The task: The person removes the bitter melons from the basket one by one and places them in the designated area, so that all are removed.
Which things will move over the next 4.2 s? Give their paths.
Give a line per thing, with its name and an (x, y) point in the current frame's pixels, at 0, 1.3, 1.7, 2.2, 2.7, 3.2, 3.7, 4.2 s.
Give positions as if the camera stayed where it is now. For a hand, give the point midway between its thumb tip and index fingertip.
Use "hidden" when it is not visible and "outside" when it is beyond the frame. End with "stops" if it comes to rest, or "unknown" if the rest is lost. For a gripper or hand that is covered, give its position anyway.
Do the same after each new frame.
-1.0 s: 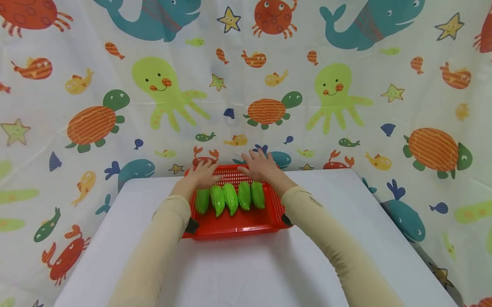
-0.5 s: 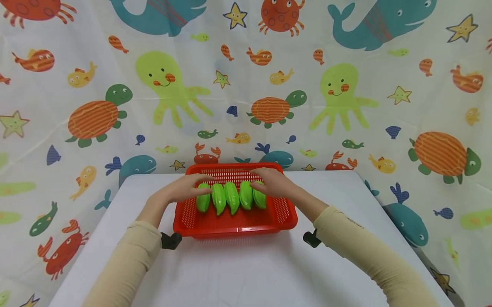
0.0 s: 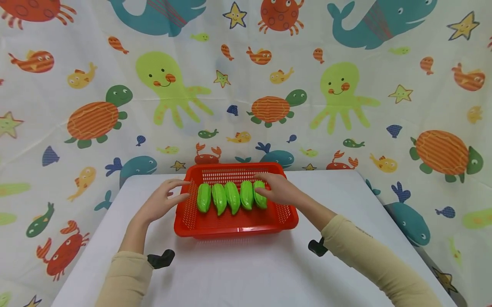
left hand: (183, 190) (179, 203) stops
right hand: (250, 185) (238, 189) (231, 186) (218, 178) (204, 175) (198, 174) (196, 182) (196, 183)

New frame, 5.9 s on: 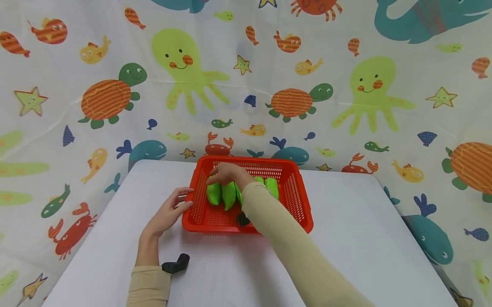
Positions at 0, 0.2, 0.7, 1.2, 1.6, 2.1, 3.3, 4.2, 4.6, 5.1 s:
green toy bitter melon: (214, 193) (214, 193) (214, 194) (214, 192) (214, 192) (214, 192) (218, 184) (238, 167) (259, 169) (289, 177)
right hand: (203, 180) (203, 182) (204, 188) (202, 187) (203, 187) (204, 188) (204, 180) (227, 158) (251, 159) (283, 168)

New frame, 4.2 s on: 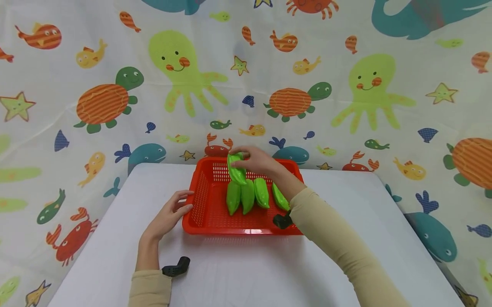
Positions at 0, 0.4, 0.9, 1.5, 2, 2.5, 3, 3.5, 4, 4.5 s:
green toy bitter melon: (237, 169) (258, 171) (289, 178) (315, 178) (326, 185) (324, 193) stops
right hand: (225, 160) (250, 161) (282, 169) (310, 170) (321, 177) (317, 185) (316, 186) (316, 183) stops

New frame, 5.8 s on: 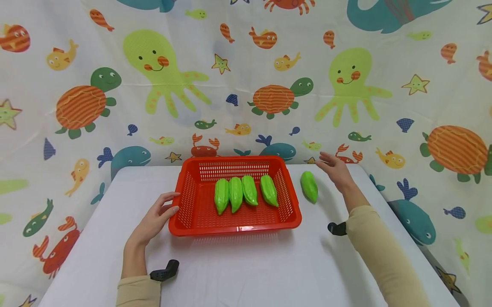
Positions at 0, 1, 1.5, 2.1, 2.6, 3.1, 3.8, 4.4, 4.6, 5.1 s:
right hand: (315, 157) (281, 150) (266, 148) (249, 142) (227, 146) (220, 151) (218, 167) (213, 177) (213, 179) (207, 182)

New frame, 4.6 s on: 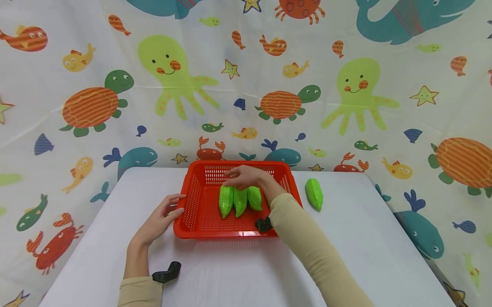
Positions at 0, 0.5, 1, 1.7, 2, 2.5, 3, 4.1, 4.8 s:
right hand: (220, 181) (214, 184) (214, 186) (212, 189) (211, 189) (210, 193) (208, 194) stops

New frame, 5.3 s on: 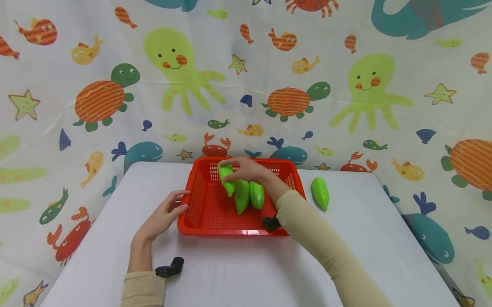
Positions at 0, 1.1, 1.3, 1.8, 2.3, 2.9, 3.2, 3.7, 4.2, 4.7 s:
green toy bitter melon: (227, 178) (277, 175) (295, 176) (328, 179) (339, 184) (335, 195) stops
right hand: (216, 174) (275, 170) (291, 170) (326, 172) (337, 179) (332, 190) (331, 189) (330, 189) (335, 183) (333, 167)

